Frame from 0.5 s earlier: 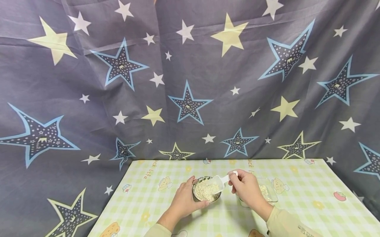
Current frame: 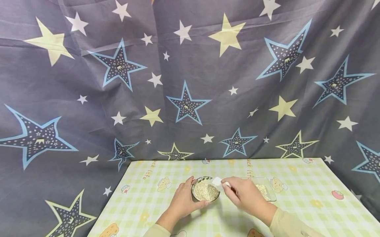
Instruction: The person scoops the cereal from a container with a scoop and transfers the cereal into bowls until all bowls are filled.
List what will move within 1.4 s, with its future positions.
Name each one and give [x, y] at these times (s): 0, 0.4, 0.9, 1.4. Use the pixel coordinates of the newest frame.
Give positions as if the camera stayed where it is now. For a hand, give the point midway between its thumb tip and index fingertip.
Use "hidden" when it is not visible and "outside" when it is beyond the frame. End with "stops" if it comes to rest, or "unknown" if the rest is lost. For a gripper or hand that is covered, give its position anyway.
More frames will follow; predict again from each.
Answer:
white plastic scoop: [218, 182] [218, 185] [238, 176] [270, 187]
left hand: [196, 188] [196, 188] [193, 187] [167, 194]
right hand: [217, 183] [217, 191] [240, 175] [279, 183]

